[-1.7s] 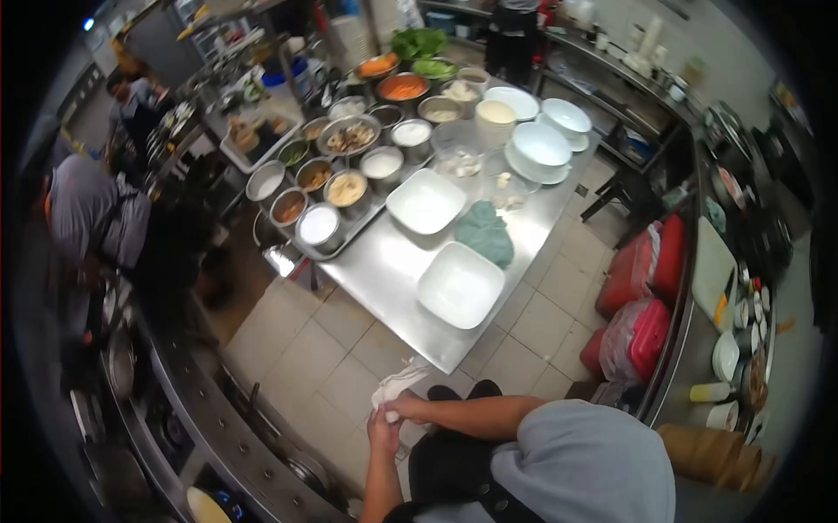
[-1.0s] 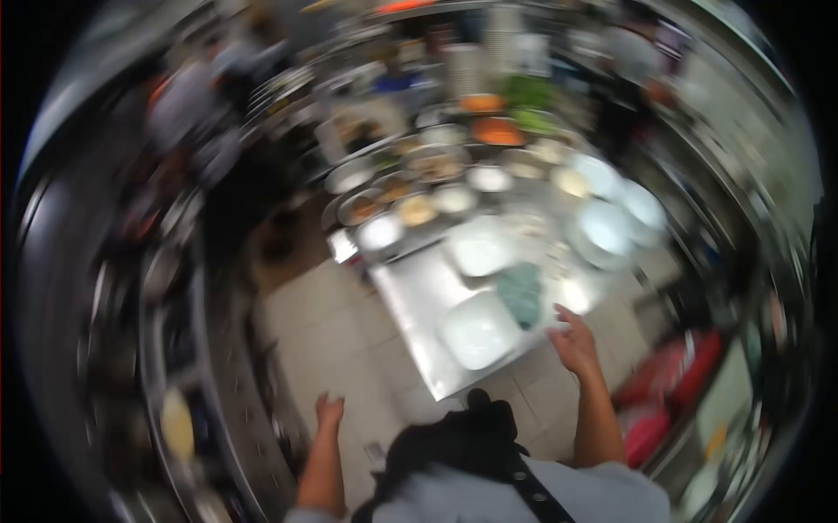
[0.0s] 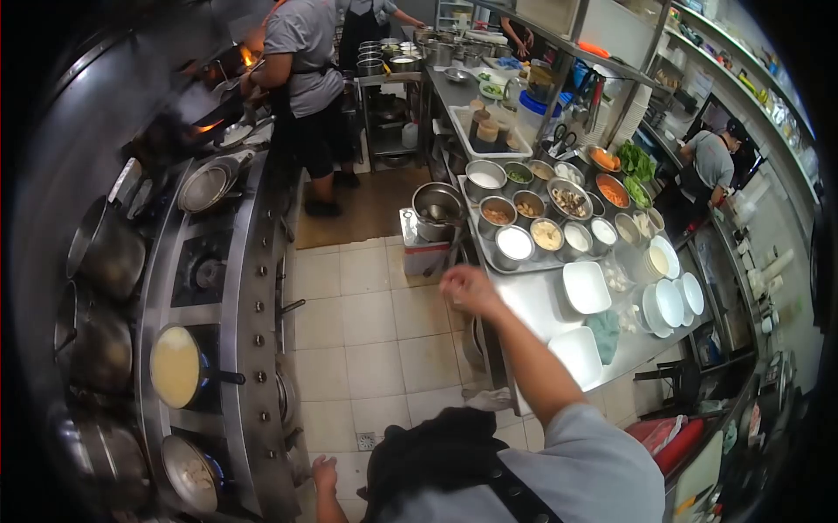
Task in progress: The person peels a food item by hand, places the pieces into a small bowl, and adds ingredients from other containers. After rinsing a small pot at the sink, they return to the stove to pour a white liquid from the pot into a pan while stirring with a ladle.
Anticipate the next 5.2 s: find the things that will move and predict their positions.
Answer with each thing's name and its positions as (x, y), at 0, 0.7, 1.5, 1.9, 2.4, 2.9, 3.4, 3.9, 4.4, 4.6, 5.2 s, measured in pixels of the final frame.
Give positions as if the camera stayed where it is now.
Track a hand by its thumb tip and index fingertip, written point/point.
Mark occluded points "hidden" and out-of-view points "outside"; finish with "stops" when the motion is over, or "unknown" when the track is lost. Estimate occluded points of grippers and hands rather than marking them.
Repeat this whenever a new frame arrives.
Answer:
small steel pot: (484, 177) (487, 181) (346, 163) (155, 426) (142, 483) outside hidden hidden hidden hidden hidden
left hand: (335, 458)/(325, 456) outside (240, 498)/(255, 505) outside outside unknown
right hand: (448, 284)/(448, 281) (502, 183)/(505, 185) (371, 158)/(381, 157) (145, 416)/(149, 419) (129, 473)/(132, 475) outside unknown

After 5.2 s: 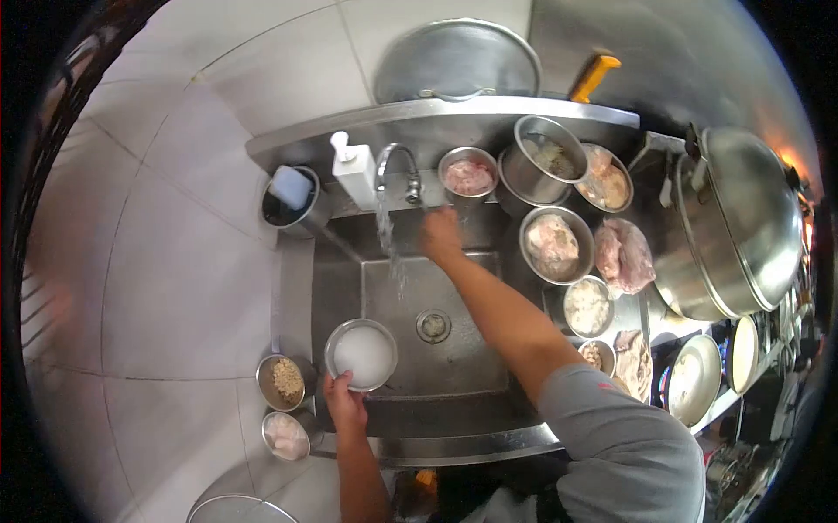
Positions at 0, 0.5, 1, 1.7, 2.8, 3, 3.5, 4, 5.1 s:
small steel pot: (361, 354) (468, 387) (688, 444) (727, 479) (723, 474) (727, 465) (749, 451) (767, 405) (762, 368)
chrome faucet handle: (422, 204) (452, 210) (452, 210) hidden hidden hidden hidden hidden hidden
left hand: (346, 371)/(342, 357) (425, 398)/(422, 371) (670, 395)/(669, 377) (717, 455)/(722, 443) (723, 479)/(726, 471) (723, 475)/(727, 466) (752, 460)/(756, 452) (763, 439)/(766, 431) (692, 496)/(687, 497)
right hand: (421, 225)/(422, 217) (535, 376)/(533, 381) (688, 457)/(682, 467) (722, 490)/(715, 496) (718, 477)/(713, 480) (724, 467)/(720, 469) (750, 451)/(745, 455) (767, 408)/(763, 411) (790, 352)/(790, 349)

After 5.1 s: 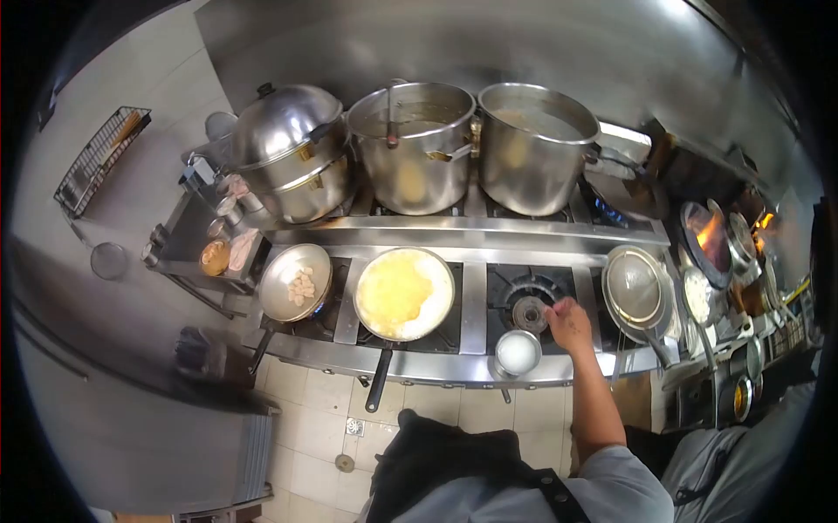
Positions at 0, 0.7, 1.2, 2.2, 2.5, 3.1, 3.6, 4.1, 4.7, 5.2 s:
long steel ladle: (390, 111) (382, 106) (426, 80) (630, 360) (615, 357) (608, 379) (619, 370) (603, 363) (610, 372) (605, 370)
left hand: (360, 501)/(358, 500) (336, 492)/(336, 490) (317, 450)/(316, 446) (518, 362)/(529, 345) (515, 364)/(520, 350) (520, 360)/(523, 349) (527, 354)/(530, 349) (521, 359)/(529, 347) (528, 350)/(531, 344) (528, 349)/(526, 344)
right hand: (546, 308)/(559, 309) (373, 128)/(393, 110) (430, 125)/(427, 130) (606, 463)/(608, 455) (604, 445)/(605, 439) (592, 459)/(593, 452) (598, 461)/(600, 453) (593, 450)/(592, 441) (595, 462)/(596, 456) (599, 455)/(599, 448)

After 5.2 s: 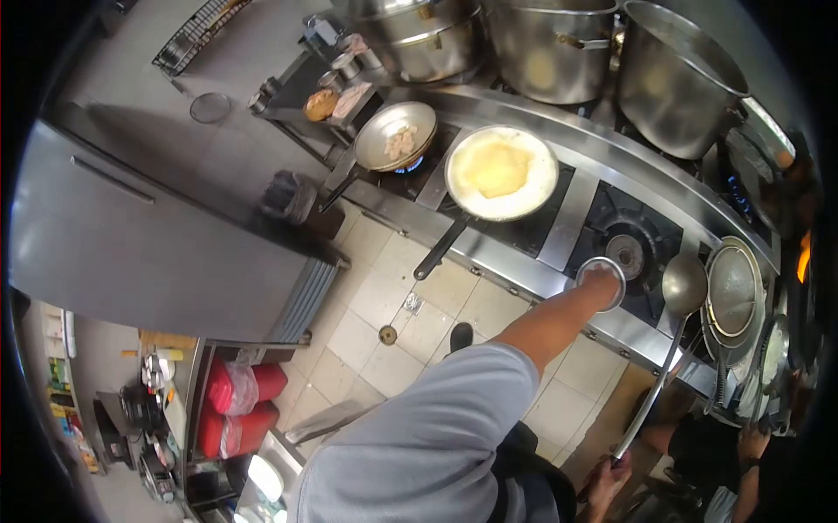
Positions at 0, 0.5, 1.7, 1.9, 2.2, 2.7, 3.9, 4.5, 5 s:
long steel ladle: (668, 360) (655, 357) (674, 373) (669, 386) (676, 387) (677, 366) (673, 374) (680, 371) (677, 386)
left hand: (606, 289)/(607, 284) (609, 290)/(608, 289) (592, 294)/(604, 287) (593, 292)/(603, 287) (596, 291)/(605, 287) (590, 296)/(608, 294) (589, 294)/(611, 296) (592, 291)/(601, 291) (597, 284)/(604, 287)
right hand: (607, 453)/(612, 445) (599, 445)/(609, 435) (613, 459)/(617, 452) (610, 462)/(615, 455) (611, 466)/(614, 460) (609, 455)/(616, 449) (612, 457)/(617, 452) (617, 453)/(623, 448) (609, 470)/(615, 464)

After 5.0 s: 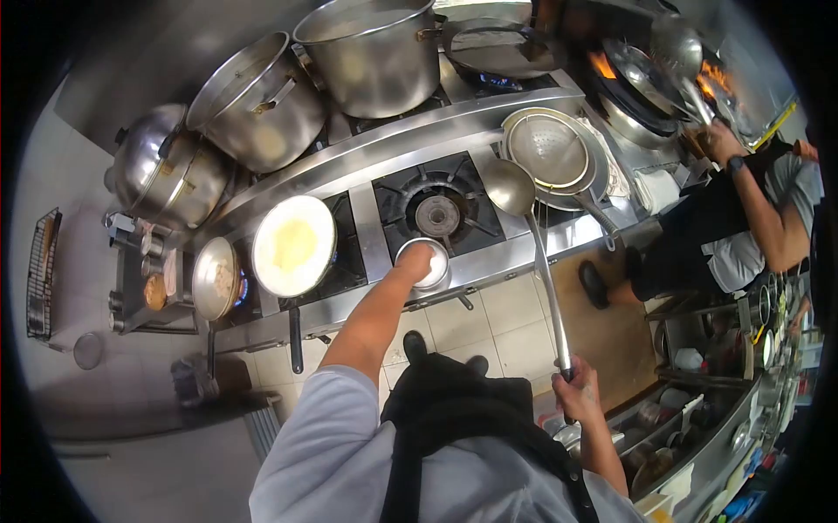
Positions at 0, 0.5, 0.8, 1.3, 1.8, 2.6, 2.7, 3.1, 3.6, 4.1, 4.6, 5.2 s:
small steel pot: (423, 264) (423, 264) (423, 264) (423, 264) (423, 264) (422, 261) (424, 260) (403, 282) (258, 313) (226, 264) (226, 237) (229, 231)
long steel ladle: (545, 268) (531, 259) (527, 257) (530, 261) (523, 268) (507, 272) (501, 270) (431, 246) (317, 263) (277, 288) (290, 274) (284, 292)
left hand: (423, 259)/(432, 255) (420, 274)/(438, 259) (427, 265)/(435, 260) (428, 261)/(433, 257) (431, 266)/(429, 264) (402, 263)/(391, 264) (404, 269)/(398, 272) (379, 295)/(376, 299) (238, 330)/(232, 337) (207, 272)/(202, 279) (205, 243)/(201, 251) (207, 235)/(202, 242)
right hand: (555, 374)/(559, 365) (546, 367)/(549, 356) (544, 363)/(547, 352) (546, 364)/(548, 354) (545, 368)/(547, 358) (535, 368)/(536, 358) (530, 368)/(531, 358) (492, 336)/(488, 329) (365, 308)/(373, 300) (313, 337)/(313, 334) (315, 345)/(323, 340) (317, 343)/(318, 341)

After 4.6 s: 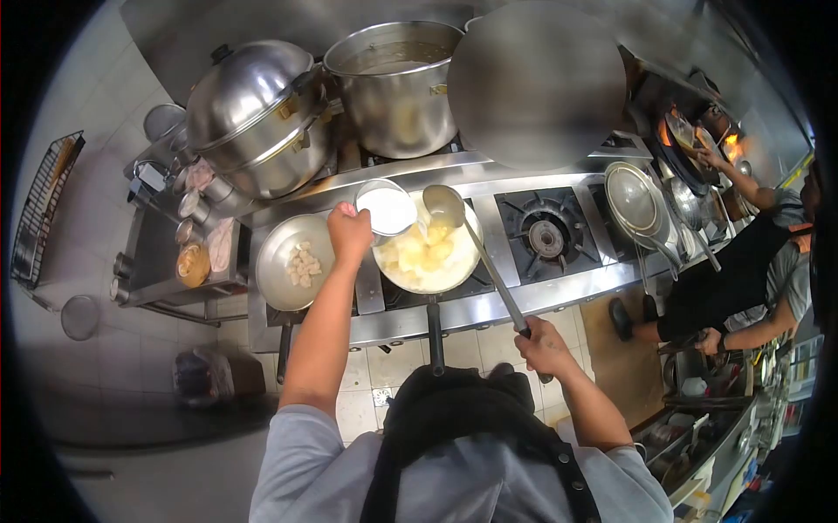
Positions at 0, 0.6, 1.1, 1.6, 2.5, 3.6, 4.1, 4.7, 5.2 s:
long steel ladle: (488, 264) (479, 282) (496, 256) (479, 279) (479, 271) (469, 279) (478, 263) (468, 287) (478, 265)
left hand: (365, 209)/(357, 216) (368, 200)/(362, 206) (374, 200)/(368, 207) (371, 202)/(364, 207) (370, 201)/(364, 205) (374, 203)/(367, 207) (374, 203)/(366, 207) (374, 201)/(367, 204) (374, 197)/(367, 200)
right hand: (518, 337)/(519, 333) (523, 334)/(514, 334) (538, 328)/(537, 322) (522, 332)/(518, 333) (516, 346)/(519, 343) (509, 353)/(508, 350) (516, 348)/(510, 342) (505, 356)/(502, 353) (513, 349)/(508, 344)

